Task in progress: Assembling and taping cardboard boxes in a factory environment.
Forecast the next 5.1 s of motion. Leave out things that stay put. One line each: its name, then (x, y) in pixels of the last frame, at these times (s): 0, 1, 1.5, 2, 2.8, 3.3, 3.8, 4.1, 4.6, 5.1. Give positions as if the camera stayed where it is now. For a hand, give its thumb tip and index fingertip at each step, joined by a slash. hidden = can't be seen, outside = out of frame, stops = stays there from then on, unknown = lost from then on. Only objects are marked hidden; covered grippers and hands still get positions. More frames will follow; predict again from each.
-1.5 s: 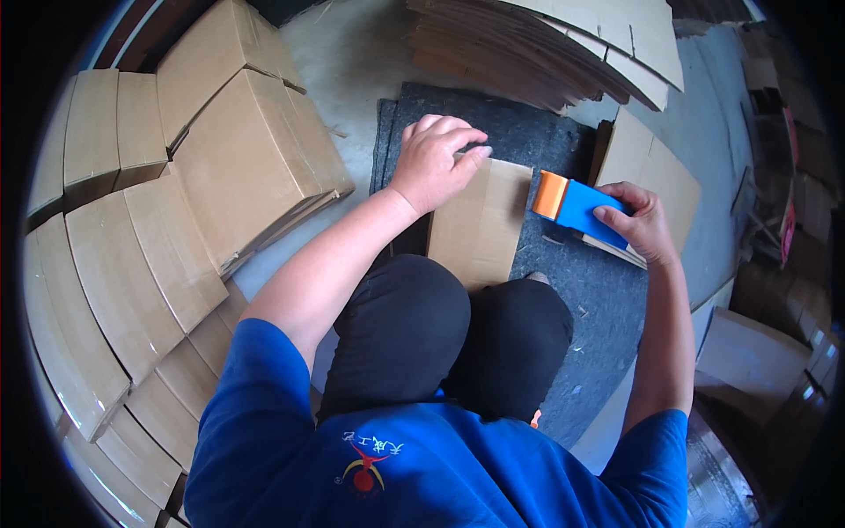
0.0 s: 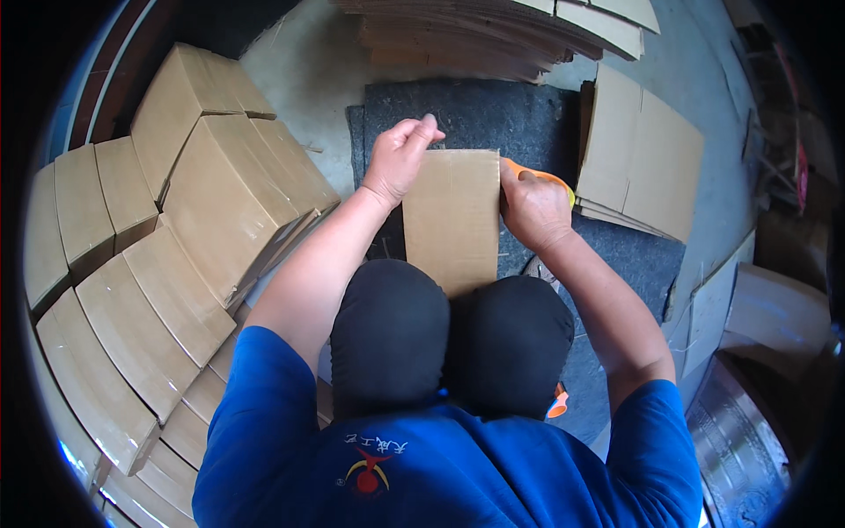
blue and orange tape dispenser: (539, 187) (617, 255) (585, 404) (535, 320) (510, 298) (505, 299) (514, 323) (524, 311) (598, 315) (511, 282)
brown cardboard box: (452, 218) (453, 249) stops
left hand: (433, 119)/(441, 138) (484, 147)/(472, 147) (488, 345)/(531, 350) (397, 277)/(402, 277) (404, 270)/(390, 245) (472, 310)/(452, 264) (469, 315)/(451, 267) stops
right hand: (510, 192)/(505, 163) (643, 271)/(645, 235) (615, 431)/(629, 381) (547, 327)/(553, 301) (521, 303)/(530, 277) (517, 303)/(527, 276) (514, 333)/(551, 314) (524, 319)/(551, 298) (603, 321)/(623, 307) (499, 293)/(513, 281)

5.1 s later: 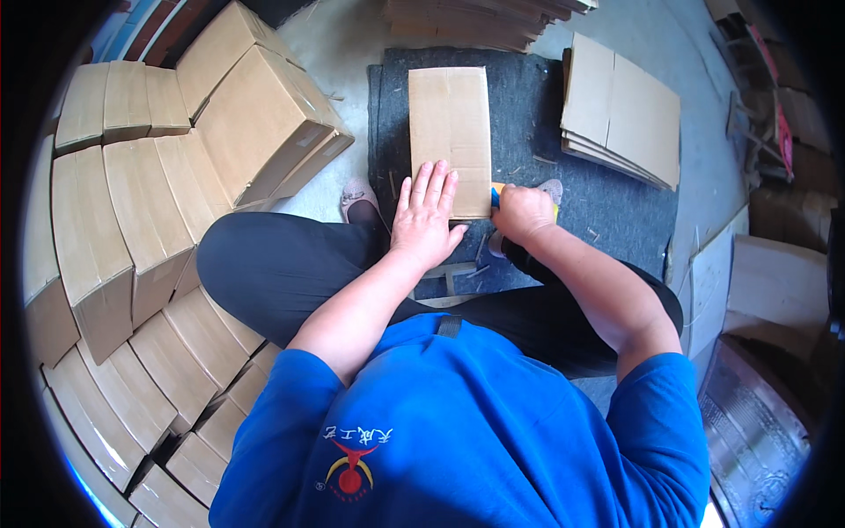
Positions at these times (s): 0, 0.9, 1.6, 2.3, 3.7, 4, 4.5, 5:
blue and orange tape dispenser: (508, 199) (534, 225) (563, 158) (510, 148) (570, 150) (587, 155) (579, 156) (594, 159)
brown cardboard box: (450, 141) (463, 131) (459, 140) (459, 140) (474, 144) (478, 144) (469, 141) (476, 137)
left hand: (462, 223)/(452, 172) (400, 81)/(383, 78) (473, 100)/(523, 127) (388, 127)/(388, 126) (413, 120)/(401, 119) (415, 120)/(402, 120) (557, 184)/(552, 115) (549, 171)/(551, 130)
right hand: (497, 210)/(510, 200) (521, 218)/(529, 194) (591, 165)/(583, 138) (517, 139)/(531, 125) (572, 144)/(594, 147) (589, 150)/(607, 152) (584, 152)/(602, 153) (602, 158)/(617, 158)

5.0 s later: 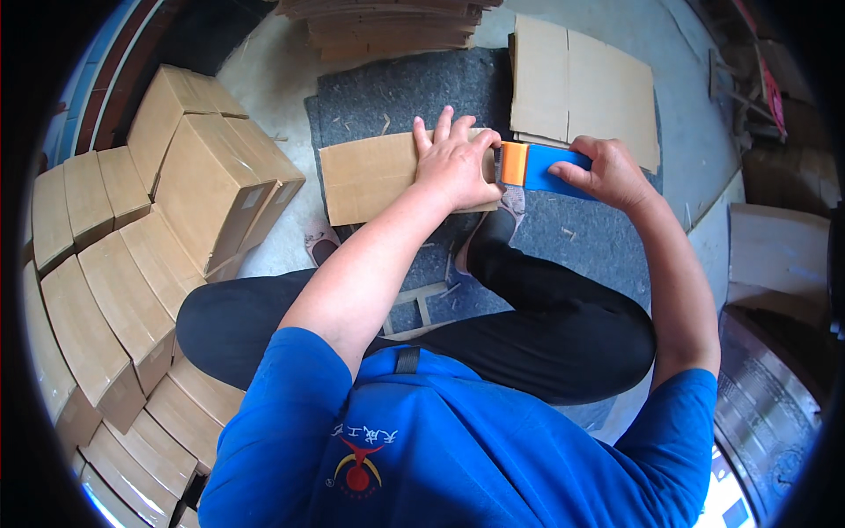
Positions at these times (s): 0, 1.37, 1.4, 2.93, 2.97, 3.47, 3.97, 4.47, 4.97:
blue and orange tape dispenser: (545, 169) hidden hidden (192, 98) (198, 96) (349, 193) (453, 266) (558, 267) (556, 279)
brown cardboard box: (403, 176) (415, 174) (416, 174) (129, 146) (131, 143) (126, 137) (139, 136) stops
brown cardboard box: (585, 90) (585, 90) (585, 90) (585, 90) (585, 90) (585, 90) (585, 90) (593, 95) (557, 100)
left hand: (497, 190)/(494, 142) (421, 199)/(396, 158) (396, 194)/(363, 155) (190, 159)/(169, 157) (190, 158)/(169, 156) (172, 141)/(143, 128) (264, 79)/(259, 60) (526, 133)/(510, 139) (466, 135)/(468, 134)
right hand: (553, 169)/(575, 162) (490, 166)/(506, 164) (492, 167)/(504, 161) (186, 85)/(198, 71) (194, 83)/(205, 68) (352, 176)/(365, 154) (468, 297)/(478, 254) (541, 331)/(550, 278) (544, 348)/(550, 291)

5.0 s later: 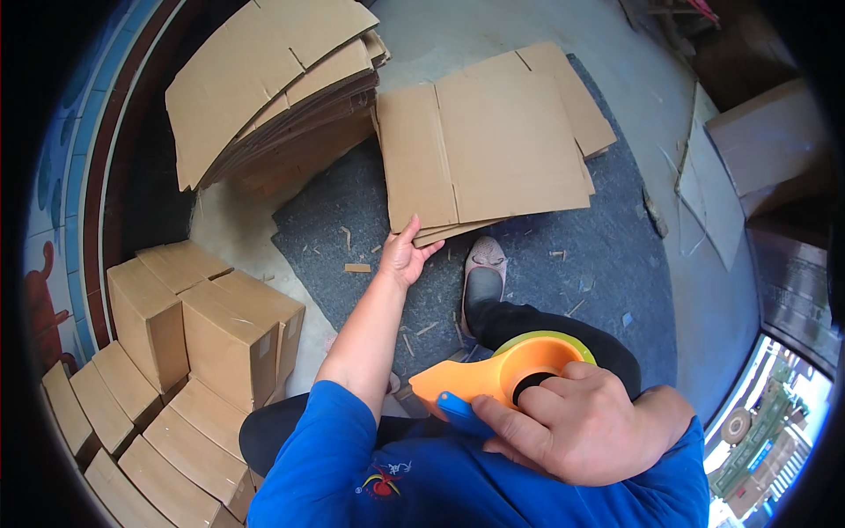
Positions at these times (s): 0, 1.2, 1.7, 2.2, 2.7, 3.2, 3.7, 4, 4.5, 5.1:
blue and orange tape dispenser: (502, 385) (479, 373) (446, 366) (432, 334) (451, 318) (460, 349) (444, 351) (446, 351) (459, 333) (477, 308)
brown cardboard box: (478, 148) (371, 242) (360, 253) (360, 339) (385, 325) (345, 346) (340, 345) (337, 341) (342, 328) (338, 331)
flattened brown cardboard box: (469, 228) hidden (390, 234) stops
left hand: (417, 217)/(421, 211) (346, 292)/(323, 289) (356, 305)/(344, 299) (428, 372)/(399, 337) (382, 281)/(390, 273) (284, 286)/(287, 280) (317, 305)/(293, 282) (393, 343)/(384, 329) (338, 252)/(305, 223) (341, 298)/(330, 272)
right hand: (506, 445)/(493, 405) (496, 387)/(503, 339) (468, 369)/(455, 337) (378, 333)/(427, 306) (396, 324)/(442, 286) (427, 334)/(445, 324) (410, 332)/(430, 323) stops

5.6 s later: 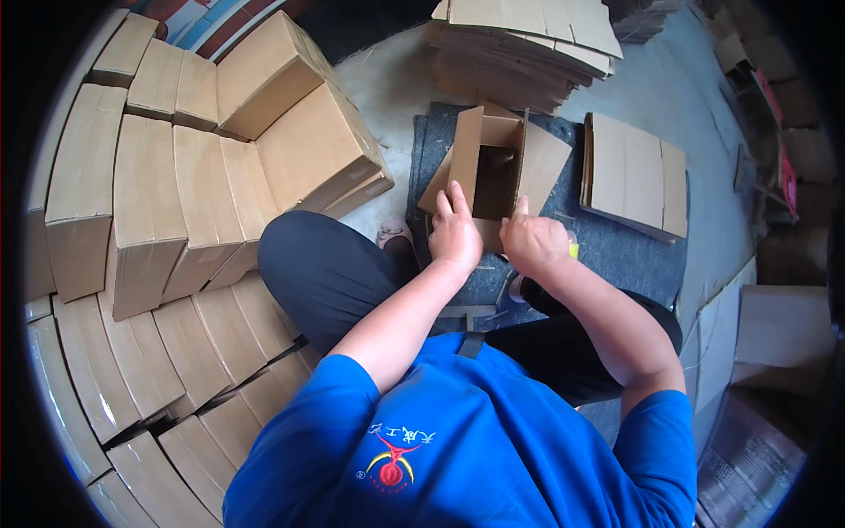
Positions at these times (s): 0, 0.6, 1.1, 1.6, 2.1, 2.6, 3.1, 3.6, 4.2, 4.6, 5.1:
blue and orange tape dispenser: (569, 248) (563, 250) (561, 252) (591, 221) (591, 135) (587, 154) (559, 147) (567, 158) (560, 159) (567, 156) (577, 167)
brown cardboard box: (485, 178) (489, 175) (491, 180) (498, 183) (493, 163) (486, 152) (486, 152) (486, 152) (493, 156) (496, 162) (499, 165)
left hand: (472, 224)/(451, 183) (489, 214)/(485, 181) (488, 231)/(487, 190) (477, 217)/(495, 190) (488, 204)/(489, 202) (532, 97)/(551, 127) (483, 120)/(488, 126) (462, 140)/(462, 144) (509, 141)/(506, 133) stops
right hand: (507, 229)/(527, 208) (484, 255)/(511, 202) (490, 267)/(510, 207) (522, 236)/(534, 188) (609, 140)/(620, 131) (611, 153)/(609, 146) (573, 140)/(579, 138) (575, 150)/(583, 151) (569, 152)/(576, 153) (577, 146)/(587, 149) (578, 163)/(591, 161)

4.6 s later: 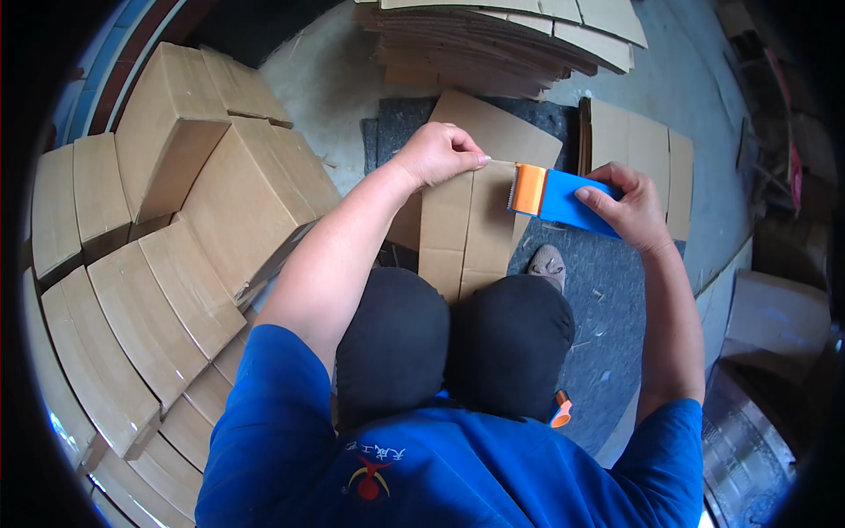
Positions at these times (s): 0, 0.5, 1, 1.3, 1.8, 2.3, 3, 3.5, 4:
blue and orange tape dispenser: (565, 199) (575, 200) (551, 201) (531, 202) (661, 297) (592, 394) (578, 318) (548, 297) (551, 295)
brown cardboard box: (469, 227) (474, 228) (472, 229) (468, 242) (468, 242) (468, 242) (468, 242) (468, 242) (477, 244)
left hand: (486, 161)/(478, 161) (486, 162)/(478, 163) (426, 120)/(450, 128) (402, 144)/(395, 139) (490, 240)/(516, 225) (472, 390)/(543, 360) (417, 265)/(421, 271) (417, 255)/(422, 261) (456, 291)/(440, 256)
right hand: (581, 192)/(591, 185) (577, 195)/(593, 190) (524, 208)/(522, 183) (536, 202)/(542, 199) (703, 320)/(698, 289) (616, 410)/(631, 374) (591, 321)/(596, 302) (564, 301)/(570, 285) (562, 296)/(569, 279)

